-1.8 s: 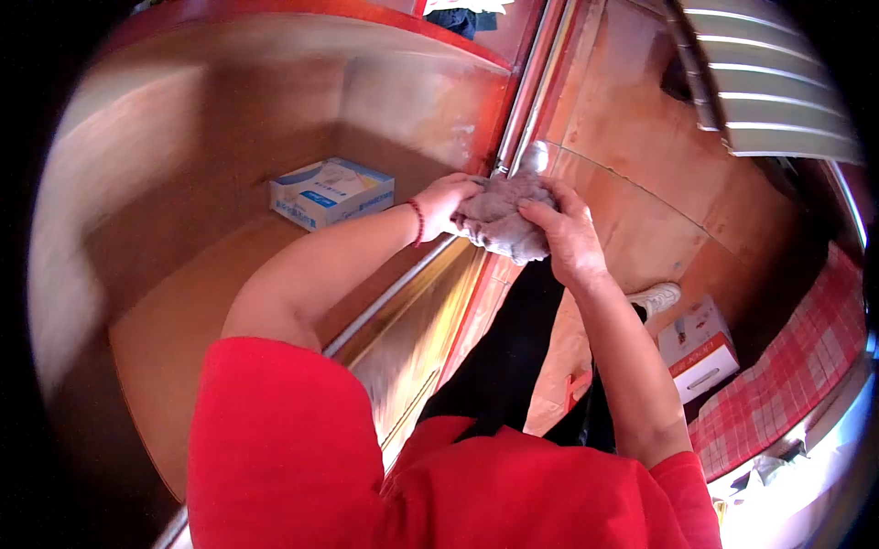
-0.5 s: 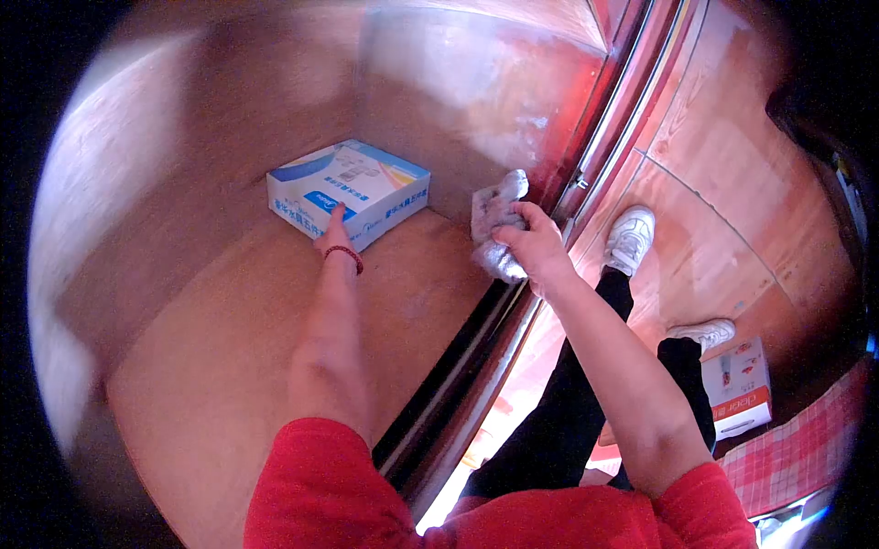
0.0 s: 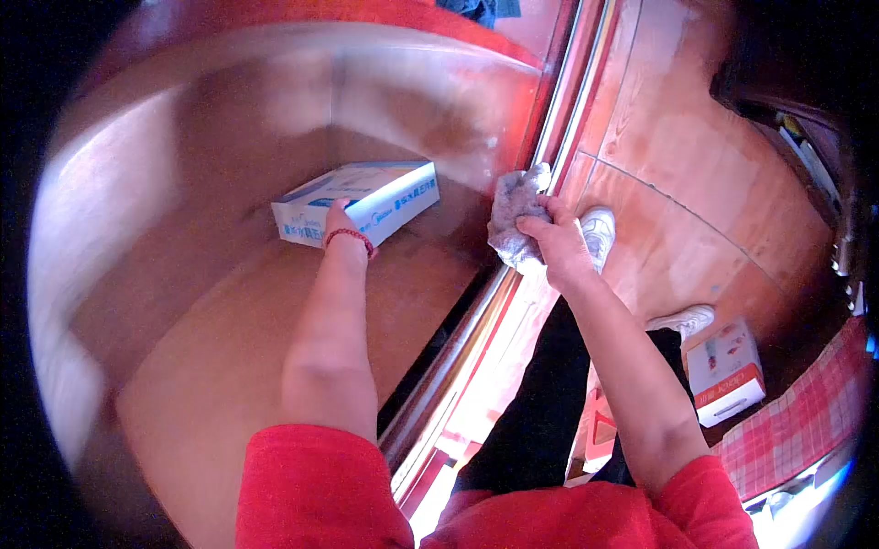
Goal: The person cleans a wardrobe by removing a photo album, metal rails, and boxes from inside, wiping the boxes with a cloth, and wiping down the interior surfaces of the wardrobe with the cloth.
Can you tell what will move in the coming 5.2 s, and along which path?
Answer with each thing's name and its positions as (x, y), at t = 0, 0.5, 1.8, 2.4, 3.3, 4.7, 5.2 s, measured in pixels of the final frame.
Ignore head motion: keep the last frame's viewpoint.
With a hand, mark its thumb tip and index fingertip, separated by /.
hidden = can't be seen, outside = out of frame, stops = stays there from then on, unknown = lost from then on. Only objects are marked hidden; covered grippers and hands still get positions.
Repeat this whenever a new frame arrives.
grey cleaning cloth: (516, 220) (629, 283) (693, 349) (760, 324) (700, 315) (504, 174) (425, 169)
blue and white cardboard box: (360, 203) (474, 209) (791, 260) (827, 273) (803, 286) stops
left hand: (345, 196)/(357, 204) (440, 220)/(413, 220) (760, 342)/(784, 265) (807, 322)/(841, 290) (699, 308)/(692, 301) (505, 136)/(503, 136) (417, 154)/(424, 155)
right hand: (517, 222)/(526, 199) (642, 289)/(639, 254) (711, 351)/(712, 337) (775, 319)/(773, 304) (704, 353)/(706, 331) (468, 158)/(495, 156) (420, 164)/(443, 153)

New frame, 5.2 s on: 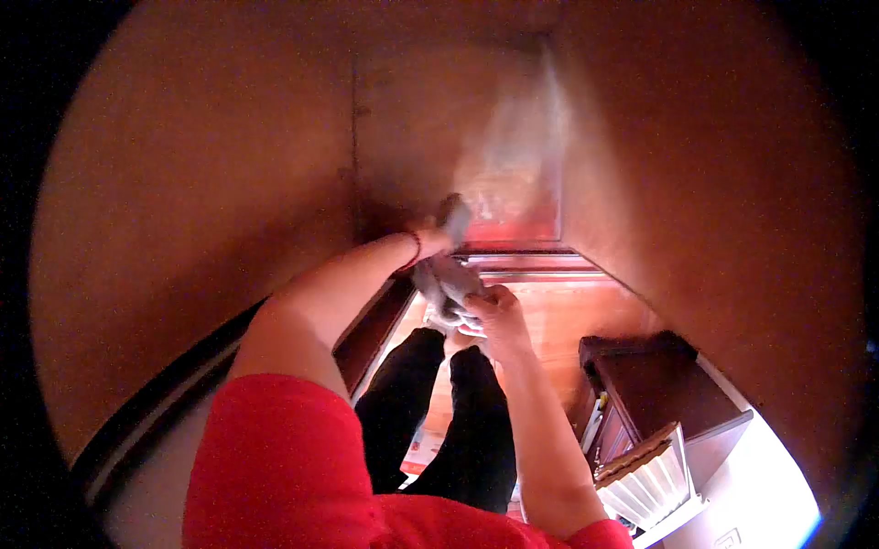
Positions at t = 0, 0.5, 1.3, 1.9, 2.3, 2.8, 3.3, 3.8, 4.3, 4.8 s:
grey cleaning cloth: (448, 272) (497, 170) (515, 158) (493, 86) (490, 90) (496, 104) (502, 98) (482, 92) (451, 61) (416, 61)
left hand: (453, 251)/(446, 236) (472, 185)/(459, 151) (510, 201)/(517, 177) (473, 101)/(456, 79) (473, 108)/(461, 84) (474, 112)/(467, 86) (477, 115)/(468, 90) (479, 110)/(466, 96) (417, 49)/(421, 39) (370, 63)/(363, 57)
right hand: (464, 299)/(472, 295) (507, 243)/(530, 220) (510, 205)/(522, 194) (507, 52)/(522, 49) (506, 56)/(530, 48) (521, 116)/(535, 102) (540, 78)/(545, 71) (457, 56)/(455, 44) (478, 52)/(484, 31) (450, 69)/(453, 48)

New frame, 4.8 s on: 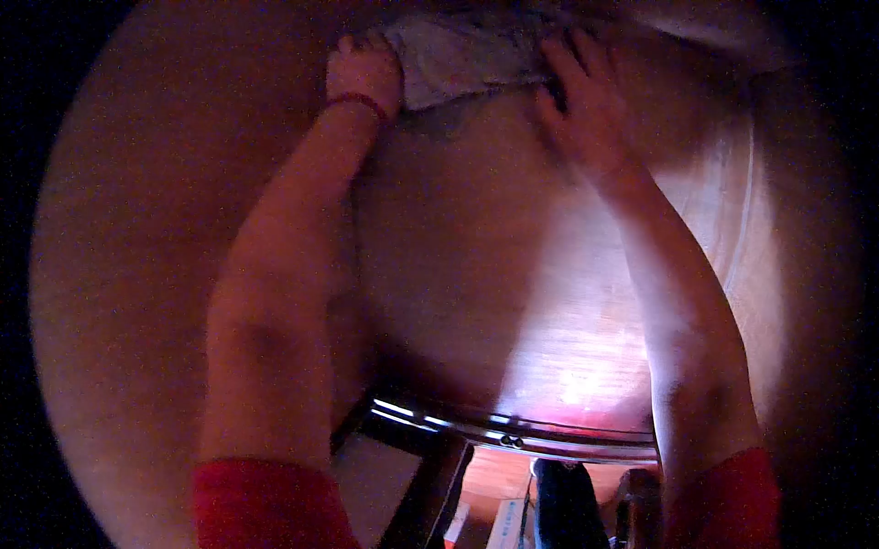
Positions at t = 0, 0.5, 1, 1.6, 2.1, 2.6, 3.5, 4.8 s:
grey cleaning cloth: (464, 62) (445, 226) (433, 73) (591, 96) (595, 124) (458, 319) (417, 334) (552, 304)
left hand: (378, 66)/(367, 54) (387, 255)/(380, 236) (362, 81)/(338, 64) (574, 99)/(545, 71) (544, 115)/(535, 69) (430, 296)/(420, 265) (400, 363)/(400, 341) (519, 316)/(521, 278)
right hand: (535, 88)/(543, 39) (519, 253)/(514, 220) (528, 99)/(546, 59) (600, 112)/(616, 93) (606, 139)/(634, 91) (491, 340)/(486, 295) (450, 356)/(428, 331) (569, 331)/(586, 299)

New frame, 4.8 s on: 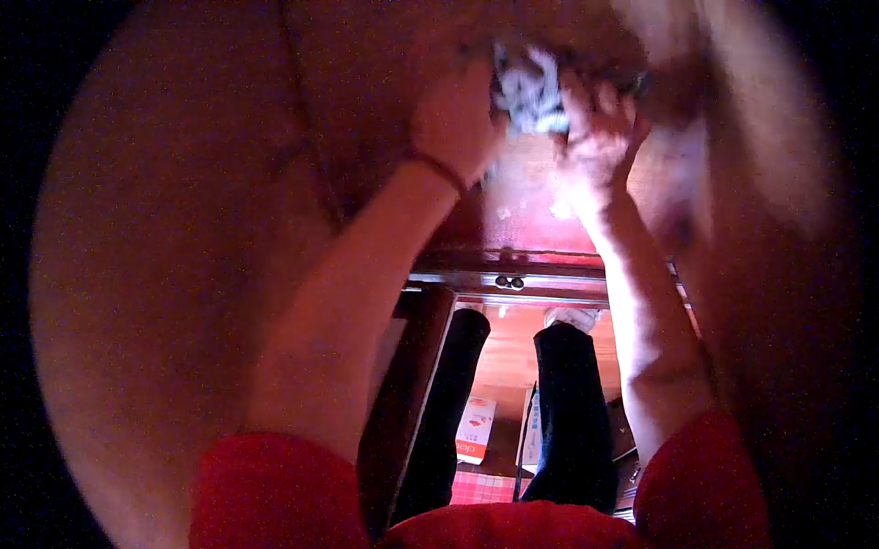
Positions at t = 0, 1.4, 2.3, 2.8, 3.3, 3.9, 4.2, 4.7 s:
grey cleaning cloth: (530, 93) (618, 220) (626, 144) (617, 273) (714, 199) (653, 314) (501, 184) (626, 210)
left hand: (496, 111)/(490, 72) (648, 253)/(655, 248) (578, 168)/(573, 133) (577, 302)/(575, 270) (726, 221)/(726, 203) (651, 287)/(643, 278) (502, 216)/(518, 183) (596, 244)/(585, 223)
right hand: (557, 128)/(565, 74) (581, 294)/(601, 277) (637, 200)/(648, 162) (633, 307)/(639, 282) (680, 266)/(707, 245) (662, 333)/(666, 308) (546, 223)/(527, 198) (641, 308)/(650, 281)

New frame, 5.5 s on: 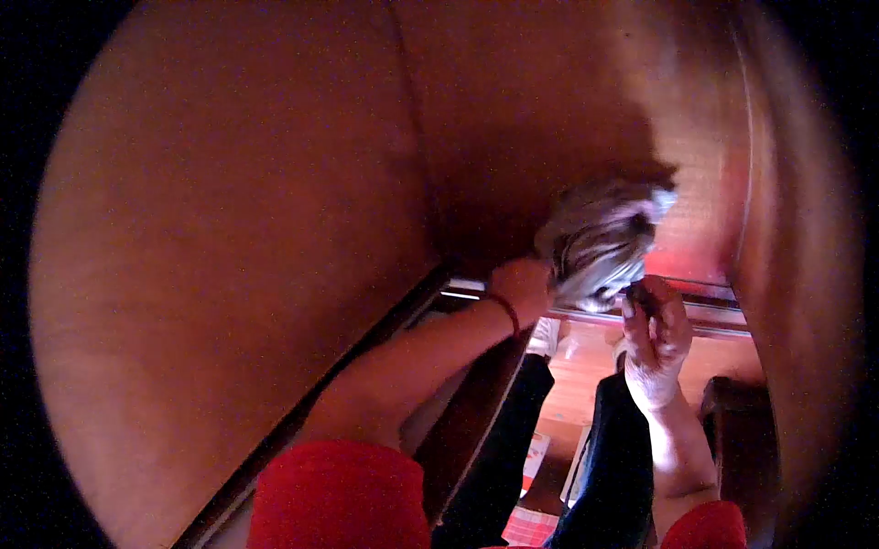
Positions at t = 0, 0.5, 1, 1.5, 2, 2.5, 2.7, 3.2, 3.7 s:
grey cleaning cloth: (602, 240) (506, 235) (661, 230) (695, 202) (690, 61) (686, 229) (715, 233) (774, 75) (761, 198)
left hand: (556, 283)/(549, 274) (469, 249)/(456, 231) (624, 193)/(598, 136) (696, 226)/(715, 203) (733, 13)/outside (718, 237)/(727, 227) (755, 208)/(757, 169) (781, 41)/(753, 20) (802, 150)/(786, 122)
right hand: (622, 299)/(630, 281) (542, 231)/(538, 190) (693, 257)/(715, 227) (689, 259)/(705, 228) (715, 135)/(742, 101) (686, 328)/(697, 301) (717, 330)/(736, 287) (810, 203)/(802, 164) (794, 290)/(775, 257)

